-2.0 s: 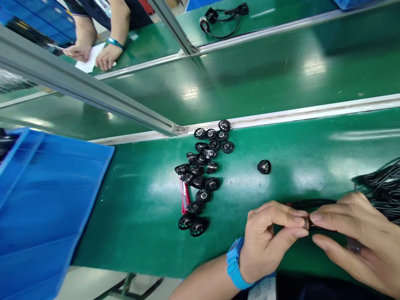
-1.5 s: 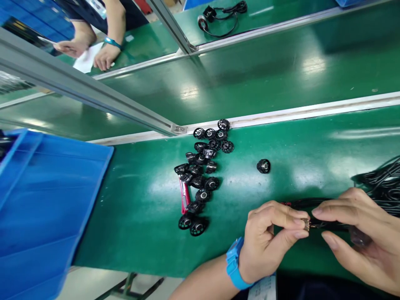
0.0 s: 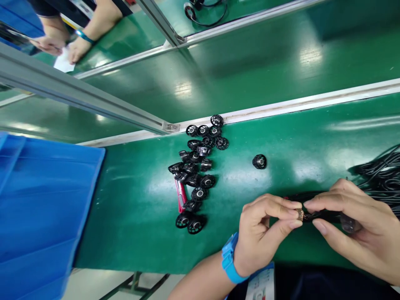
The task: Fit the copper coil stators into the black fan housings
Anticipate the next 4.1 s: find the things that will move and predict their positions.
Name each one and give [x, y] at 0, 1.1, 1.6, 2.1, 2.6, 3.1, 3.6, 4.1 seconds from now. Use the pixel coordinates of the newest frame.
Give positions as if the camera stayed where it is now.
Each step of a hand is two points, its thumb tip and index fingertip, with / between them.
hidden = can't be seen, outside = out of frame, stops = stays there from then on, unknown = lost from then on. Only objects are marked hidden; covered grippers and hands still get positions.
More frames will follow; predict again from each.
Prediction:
copper coil stator with black cable: [300, 215] [298, 210] [299, 211] [298, 209] [297, 212] [355, 185] [395, 154] [320, 184]
round black fan housing: [259, 162] [259, 162] [259, 162] [259, 162] [259, 162] [259, 162] [266, 173] [267, 176]
thin screwdriver with translucent handle: [350, 223] [342, 228] [341, 227] [340, 226] [346, 239] [388, 187] [369, 190] [351, 192]
left hand: [305, 224]/[299, 222] [300, 219]/[295, 212] [300, 220]/[296, 220] [301, 218]/[294, 219] [301, 219]/[290, 219] [264, 178]/[263, 160] [268, 171]/[263, 177] [277, 187]/[268, 169]
right hand: [316, 219]/[308, 211] [314, 213]/[311, 221] [312, 212]/[308, 215] [312, 211]/[306, 212] [313, 211]/[304, 212] [356, 187]/[352, 190] [382, 157]/[383, 172] [316, 190]/[309, 187]

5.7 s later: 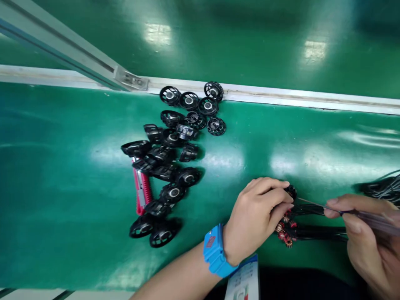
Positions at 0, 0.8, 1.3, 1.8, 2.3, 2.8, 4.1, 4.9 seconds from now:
round black fan housing: [290, 193] [290, 194] [290, 163] stops
red coil stator with black cable: hidden hidden [302, 202] [302, 202] [302, 202] [327, 225] [331, 234] outside
copper coil stator with black cable: hidden hidden [283, 213] [285, 202] [290, 211] stops
thin screwdriver with translucent handle: [353, 215] [336, 213] [356, 216] [380, 221] [323, 208] [368, 235] [357, 243] outside
left hand: [288, 203]/[291, 206] [289, 202]/[288, 198] [284, 219]/[285, 200] [279, 208]/[285, 201] [279, 217]/[284, 209] [325, 233]/[309, 213] [326, 244]/[301, 210] [252, 170]/[241, 132]
right hand: [342, 227]/[351, 207] [314, 220]/[326, 235] unknown

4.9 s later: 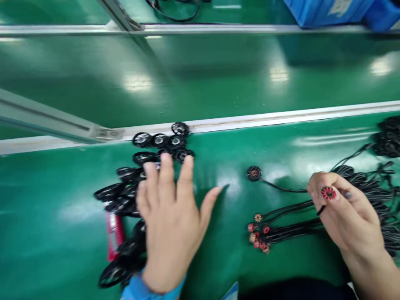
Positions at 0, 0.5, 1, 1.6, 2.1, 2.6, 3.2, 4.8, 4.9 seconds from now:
red coil stator with black cable: [328, 193] [355, 176] [281, 211] [270, 210] [263, 210] hidden hidden [264, 187] [264, 187]
round black fan housing: [186, 156] [211, 173] [246, 199] [267, 208] [263, 209] [265, 205] [264, 201] [264, 187] [264, 187]
thin screwdriver with translucent handle: [346, 195] [328, 208] [312, 220] [299, 224] [287, 228] [295, 221] [306, 213] [326, 220] [299, 221]
left hand: [219, 188]/[199, 159] [217, 188]/[205, 168] [248, 209]/[249, 186] [268, 215]/[274, 191] [272, 216]/[268, 208] [265, 214]/[270, 214] [262, 211]/[267, 209] [259, 228]/[267, 220] [259, 232]/[271, 222]
right hand: [328, 193]/[322, 199] [343, 176]/[341, 190] [285, 214]/[282, 212] [279, 215]/[269, 208] [288, 220]/[274, 210] unknown

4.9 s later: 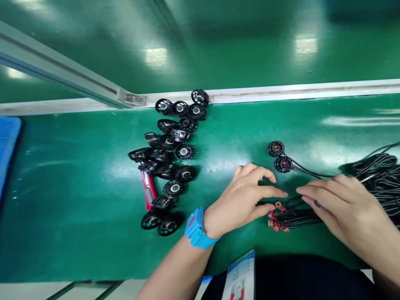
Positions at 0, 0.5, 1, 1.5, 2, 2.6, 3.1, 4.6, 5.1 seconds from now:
copper coil stator with black cable: [279, 206] [284, 197] [282, 190] [281, 190] [282, 189] [290, 196] [290, 197] [290, 201] [298, 205]
thin screwdriver with translucent handle: [319, 203] [319, 202] [328, 212] [329, 214] [323, 216] [326, 217] [327, 219] [321, 220] [336, 218]
left hand: [273, 206]/[286, 199] [288, 206]/[282, 198] [288, 202]/[278, 190] [288, 202]/[276, 189] [287, 199]/[278, 188] [292, 208]/[286, 183] [293, 207]/[285, 184] [290, 196]/[283, 175] [299, 215]/[297, 195]
right hand: [311, 200]/[299, 193] [305, 198]/[298, 194] [297, 211]/[298, 196] [304, 203]/[301, 200] [297, 217]/[297, 210] [301, 202]/[302, 198] [303, 201]/[301, 200] [297, 202]/[296, 199] [302, 205]/[302, 203]

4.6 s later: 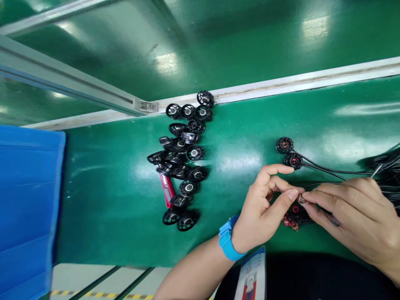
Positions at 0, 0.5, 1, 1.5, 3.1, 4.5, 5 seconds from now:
copper coil stator with black cable: [301, 199] [309, 204] [310, 203] [301, 196] [308, 199] hidden [326, 192]
round black fan housing: [195, 152] [195, 152] [195, 152] [195, 152] [195, 152] [224, 159] [264, 191]
thin screwdriver with translucent handle: [336, 219] [353, 218] [352, 218] [348, 218] [351, 223] hidden [370, 210]
left hand: [301, 194]/[293, 172] [311, 215]/[307, 193] [314, 211]/[310, 211] [306, 202]/[294, 199] [306, 209]/[289, 190] [225, 162]/[225, 154] [276, 206]/[271, 175]
right hand: [308, 200]/[308, 197] [314, 204]/[314, 201] [312, 202]/[312, 200] [318, 198]/[316, 200] [323, 200]/[318, 206] unknown

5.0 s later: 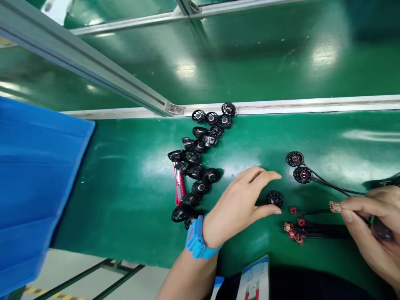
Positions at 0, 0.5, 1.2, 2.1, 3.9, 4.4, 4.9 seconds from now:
copper coil stator with black cable: [335, 207] [310, 200] [309, 200] hidden [301, 174] stops
round black fan housing: [274, 199] [292, 194] [304, 198] [305, 196] [300, 174] stops
red coil stator with black cable: [293, 210] [293, 210] [293, 210] [293, 210] [293, 210] [298, 204] [305, 215]
thin screwdriver with translucent handle: [378, 227] [340, 221] [325, 220] [366, 214] hidden [358, 215] [325, 222]
left hand: [285, 215]/[282, 184] [293, 204]/[296, 187] [311, 207]/[303, 194] [309, 203]/[309, 209] [285, 203]/[298, 200] [300, 214]/[298, 202] [319, 232]/[301, 213]
right hand: [343, 209]/[339, 208] [317, 203]/[318, 201] [319, 208]/[314, 202] [355, 222]/[363, 217] unknown

